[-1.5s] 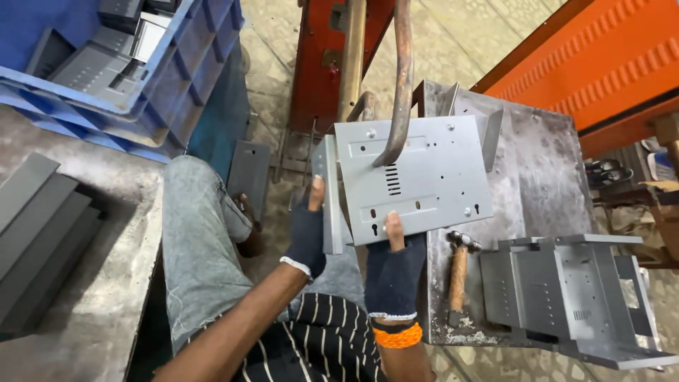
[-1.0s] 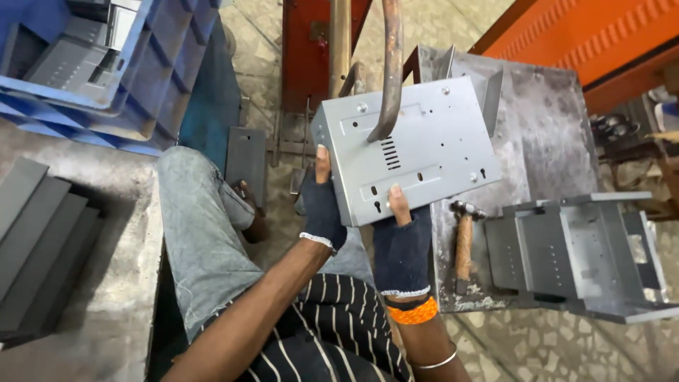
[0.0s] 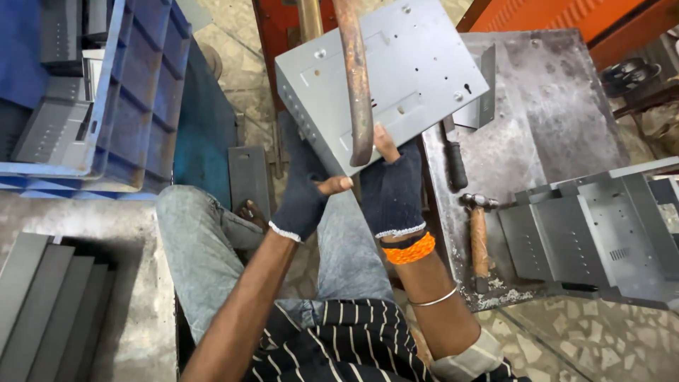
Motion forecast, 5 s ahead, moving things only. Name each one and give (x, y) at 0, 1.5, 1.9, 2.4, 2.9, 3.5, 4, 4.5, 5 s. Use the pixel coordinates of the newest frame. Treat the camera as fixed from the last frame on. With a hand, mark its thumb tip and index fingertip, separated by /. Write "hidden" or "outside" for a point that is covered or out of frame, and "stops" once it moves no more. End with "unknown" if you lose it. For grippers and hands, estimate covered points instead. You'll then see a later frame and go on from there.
gray perforated metal chassis: (382, 85) (410, 114) (394, 107) (355, 100) (365, 84) (369, 80) (393, 108) (416, 118) (412, 109)
left hand: (353, 182)/(303, 111) (318, 149)/(338, 125) (305, 141)/(310, 113) (328, 167)/(277, 140) (331, 147)/(284, 122) (329, 151)/(285, 122) (295, 143)/(277, 111) (328, 156)/(348, 144) (325, 160)/(342, 151)
right hand: (381, 133)/(372, 119) (440, 130)/(425, 111) (426, 132)/(418, 110) (397, 135)/(380, 114) (398, 121)/(387, 95) (393, 126)/(393, 100) (424, 140)/(413, 119) (451, 142)/(439, 122) (444, 141)/(436, 118)

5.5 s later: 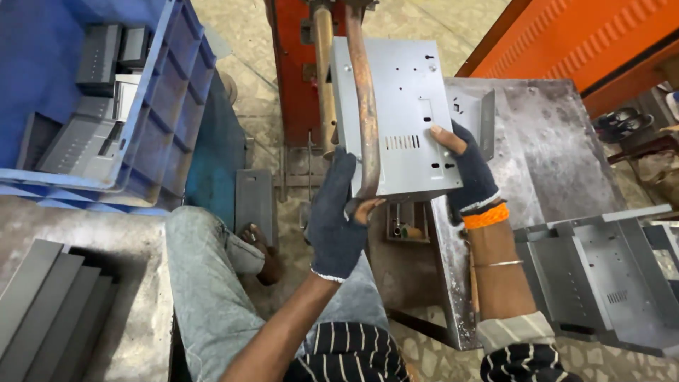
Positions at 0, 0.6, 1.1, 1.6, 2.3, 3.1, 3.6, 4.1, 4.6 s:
gray perforated metal chassis: (398, 119) (384, 118) (353, 115) (313, 113) (349, 211) (394, 189) (391, 161) (395, 177) (355, 263)
left hand: (375, 198)/(351, 159) (341, 203)/(321, 158) (303, 199)/(287, 160) (260, 192)/(251, 157) (325, 179)/(298, 148) (338, 209)/(328, 146) (326, 171)/(321, 118) (289, 161)/(329, 141) (283, 252)/(300, 264)
right hand: (438, 129)/(419, 121) (425, 133)/(408, 118) (390, 137)/(377, 124) (362, 134)/(356, 120) (386, 173)/(395, 158) (372, 170)/(386, 188) (370, 151)/(380, 161) (365, 161)/(378, 176) (415, 257)/(413, 243)

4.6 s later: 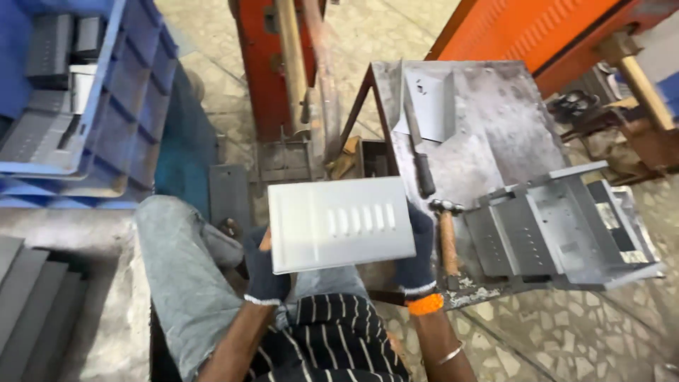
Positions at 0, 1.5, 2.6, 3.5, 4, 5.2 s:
gray perforated metal chassis: (339, 225) (325, 198) (261, 118) (272, 111) (271, 124) (636, 216)
left hand: (269, 223)/(286, 234) (299, 178)/(292, 212) (293, 100)/(278, 107) (304, 93)/(288, 99) (307, 107)/(287, 116) (415, 256)/(424, 238)
right hand: (395, 212)/(393, 199) (434, 227)/(443, 215) (330, 137)/(344, 93) (369, 110)/(344, 96) (373, 119)/(352, 116) (564, 188)/(596, 179)

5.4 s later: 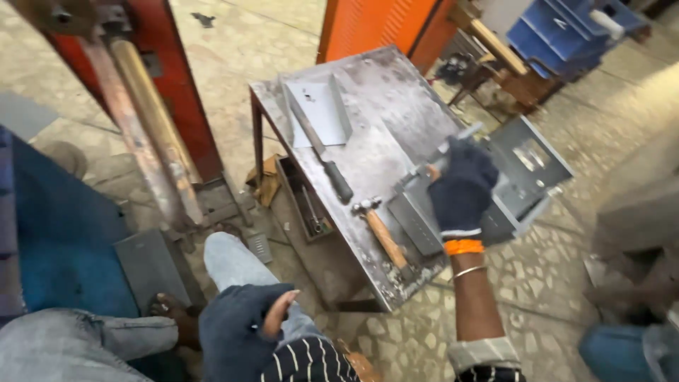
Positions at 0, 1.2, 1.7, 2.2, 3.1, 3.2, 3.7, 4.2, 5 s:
flat file with black handle: (318, 146) (241, 225) (243, 227) (253, 246) (217, 211) (226, 233) (304, 211) (322, 162) (212, 209)
left hand: (286, 296)/(283, 290) (133, 124)/(173, 128) (148, 128)/(179, 128) (152, 137)/(186, 144) (81, 158)/(102, 149) (95, 209)/(105, 193) (159, 223)/(152, 214) (172, 255)/(167, 261) (37, 297)/(43, 293)
right hand: (425, 169)/(448, 145) (222, 316)/(220, 311) (230, 316)/(223, 305) (247, 322)/(240, 308) (256, 310)/(246, 271) (290, 319)/(272, 266) (377, 254)/(367, 222) (410, 118)/(417, 101) (301, 139)/(305, 129)

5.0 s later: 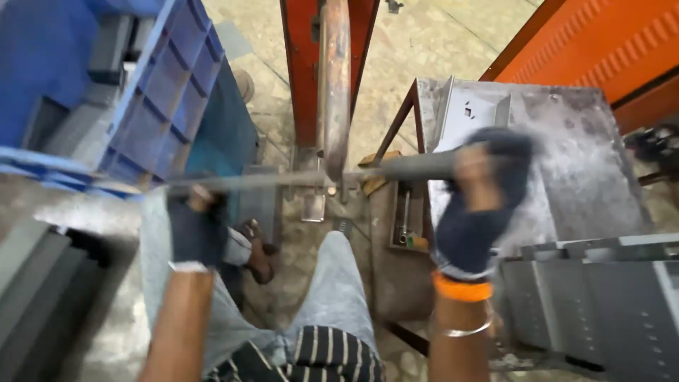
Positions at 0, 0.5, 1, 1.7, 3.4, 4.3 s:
flat file with black handle: (339, 177) (356, 192) (355, 207) (348, 166) (390, 151) (281, 189)
left hand: (208, 184)/(211, 183) (239, 134)/(240, 133) (293, 103)/(301, 84) (285, 49)/(296, 52) (322, 226)/(304, 224) (189, 141)/(184, 139)
right hand: (492, 157)/(505, 149) (363, 218)/(374, 211) unknown

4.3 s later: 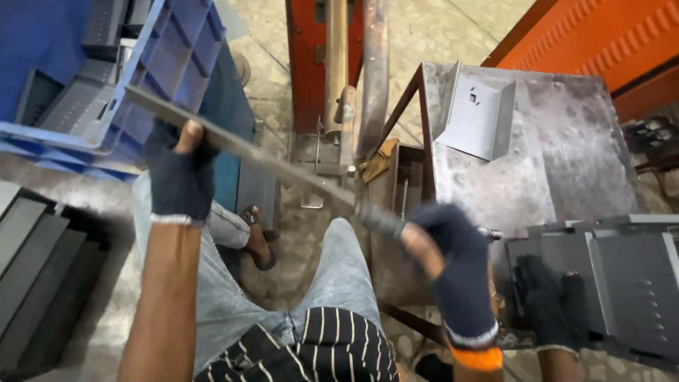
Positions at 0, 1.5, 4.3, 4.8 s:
flat file with black handle: (292, 175) (370, 194) (460, 146) (460, 146)
left hand: (194, 123)/(188, 121) (336, 67)/(324, 65) unknown
right hand: (407, 236)/(414, 228) (371, 280)/(372, 250) unknown

